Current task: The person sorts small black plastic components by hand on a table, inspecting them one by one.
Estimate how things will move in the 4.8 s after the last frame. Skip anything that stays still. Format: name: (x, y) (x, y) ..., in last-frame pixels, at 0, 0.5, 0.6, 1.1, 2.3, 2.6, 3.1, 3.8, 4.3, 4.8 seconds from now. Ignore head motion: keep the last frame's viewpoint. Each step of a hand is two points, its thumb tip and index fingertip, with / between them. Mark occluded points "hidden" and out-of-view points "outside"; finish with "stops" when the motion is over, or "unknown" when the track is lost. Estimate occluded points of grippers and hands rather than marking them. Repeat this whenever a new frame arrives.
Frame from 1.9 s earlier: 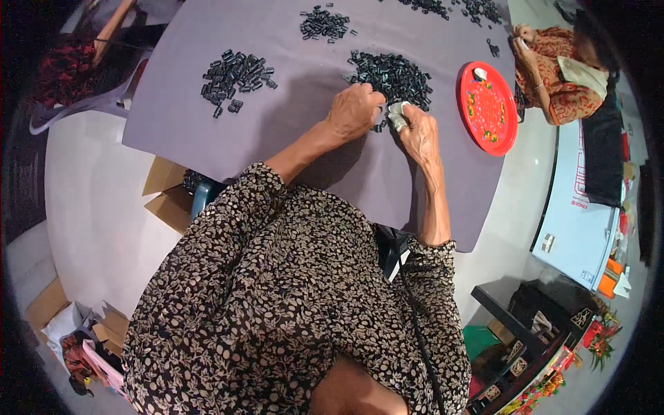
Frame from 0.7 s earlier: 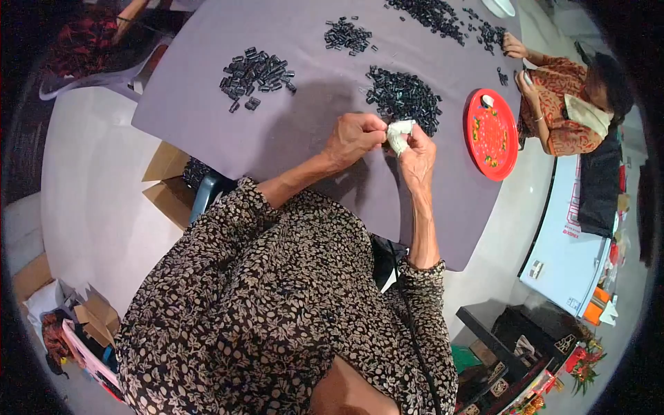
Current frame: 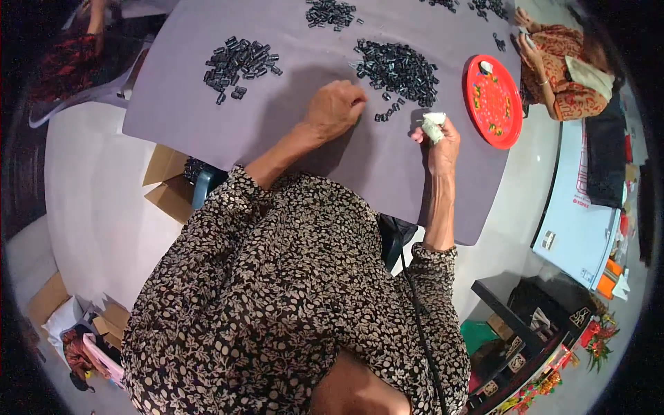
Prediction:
small black plastic component: hidden hidden hidden hidden (389, 85) (379, 88) (359, 74) stops
left hand: (361, 103)/(360, 97) (379, 111)/(380, 103) (362, 87)/(363, 79) (350, 65)/(348, 63) (382, 84)/(385, 83) (370, 86)/(373, 82) (367, 128)/(363, 124) (382, 120)/(382, 112) (380, 117)/(380, 110) (366, 114)/(369, 111)
right hand: (426, 122)/(423, 120) (435, 122)/(430, 121) (435, 122)/(430, 121) (433, 122)/(429, 118) (406, 83)/(402, 78) (406, 97)/(404, 94) (425, 121)/(421, 118) (434, 122)/(427, 118) stops

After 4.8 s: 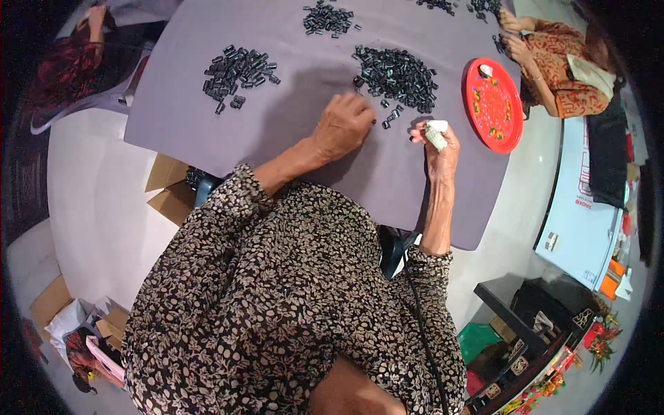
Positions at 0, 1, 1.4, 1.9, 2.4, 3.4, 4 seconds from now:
small black plastic component: (372, 121) (372, 120) (372, 120) (384, 106) (399, 88) (435, 82) (428, 56)
left hand: (366, 121)/(368, 118) (363, 87)/(363, 87) (365, 96)/(362, 94) (371, 120)/(368, 122) (397, 90)/(402, 87) (427, 87)/(433, 79) (420, 58)/(424, 53)
right hand: (431, 129)/(426, 125) (432, 127)/(425, 124) (430, 127)/(424, 123) (428, 128)/(424, 124) (434, 113)/(431, 110) (445, 88)/(445, 79) (447, 75)/(447, 62)

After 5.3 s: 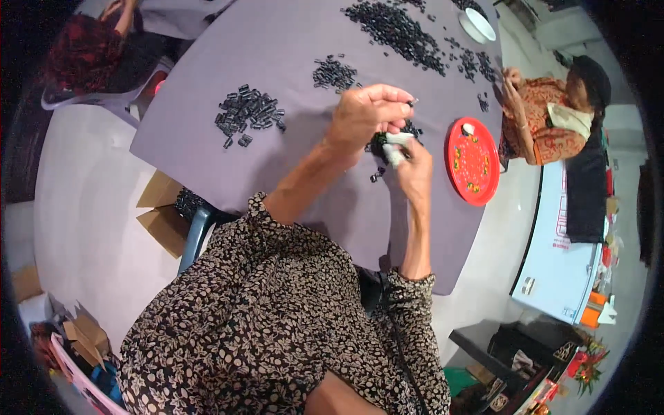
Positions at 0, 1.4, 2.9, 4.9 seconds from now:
small black plastic component: (410, 104) (432, 129) hidden (403, 146)
left hand: (406, 107)/(408, 102) (425, 133)/(430, 125) (418, 134)/(417, 134) (399, 145)/(395, 148)
right hand: (393, 150)/(393, 143) (444, 137)/(449, 121) (426, 152)/(424, 127) (394, 154)/(410, 155)

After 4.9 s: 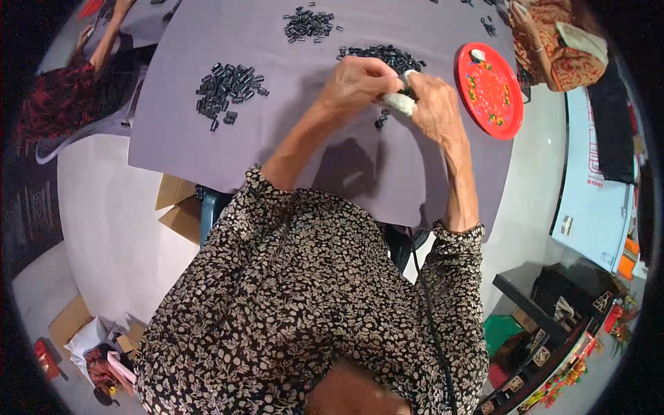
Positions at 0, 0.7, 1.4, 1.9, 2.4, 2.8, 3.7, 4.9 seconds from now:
small black plastic component: (402, 82) (331, 89) (291, 80) (261, 75) (258, 77) hidden hidden hidden
small black plastic component: hidden (386, 112) (386, 112) (386, 112) (386, 112) hidden hidden (395, 96)
left hand: (396, 82)/(394, 86) (330, 91)/(329, 83) (326, 91)/(325, 86) (261, 78)/(259, 76) (339, 102)/(336, 97) (354, 117)/(350, 111) (334, 95)/(337, 94) (385, 103)/(389, 96)
right hand: (394, 93)/(414, 91) (407, 118)/(406, 113) (403, 97)/(400, 91) (419, 118)/(414, 112) (408, 113)/(407, 110) (403, 124)/(399, 118) (376, 104)/(371, 97) (406, 101)/(403, 88)

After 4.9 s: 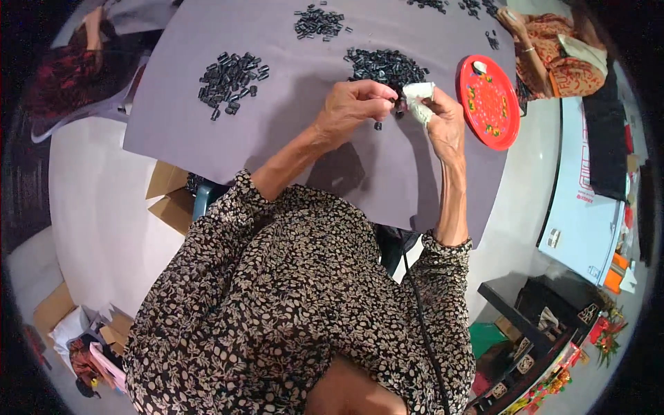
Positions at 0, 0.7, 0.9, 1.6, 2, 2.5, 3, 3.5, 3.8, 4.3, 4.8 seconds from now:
small black plastic component: (399, 101) (407, 107) (409, 105) (377, 47) (396, 26) (409, 65) (421, 78) (434, 90) (435, 92) stops
small black plastic component: hidden hidden hidden (400, 113) (400, 113) hidden hidden (450, 93) stops
left hand: (389, 106)/(393, 100) (398, 111)/(404, 104) (401, 107)/(407, 100) (372, 51)/(375, 44) (388, 31)/(395, 26) (403, 67)/(407, 63) (415, 81)/(419, 74) (427, 93)/(434, 89) (428, 96)/(435, 90) (429, 100)/(436, 94) (426, 99)/(430, 92)
right hand: (410, 107)/(407, 94) (425, 117)/(418, 94) (426, 113)/(419, 90) (454, 99)/(453, 89) (418, 115)/(413, 106) (405, 121)/(408, 115) (403, 119)/(401, 110) (456, 97)/(448, 88) (455, 101)/(449, 89) stops

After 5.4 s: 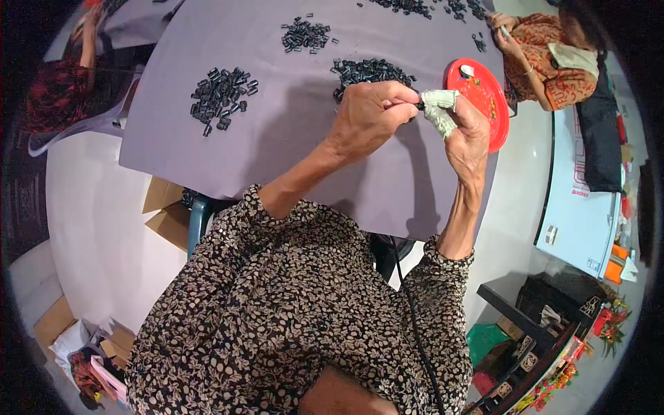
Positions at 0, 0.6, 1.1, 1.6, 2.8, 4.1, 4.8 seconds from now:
small black plastic component: (420, 105) (410, 104) (409, 104) hidden hidden (252, 91) (254, 87)
left hand: (411, 110)/(413, 102) (405, 100)/(405, 100) (405, 101)/(408, 105) (409, 120)/(405, 123) (404, 130)/(401, 133) (251, 94)/(249, 87) (355, 145)/(352, 151)
right hand: (431, 112)/(428, 98) (421, 116)/(424, 91) (414, 120)/(418, 106) (405, 126)/(417, 122) (391, 137)/(410, 131) (361, 113)/(359, 109) (369, 156)/(368, 146)

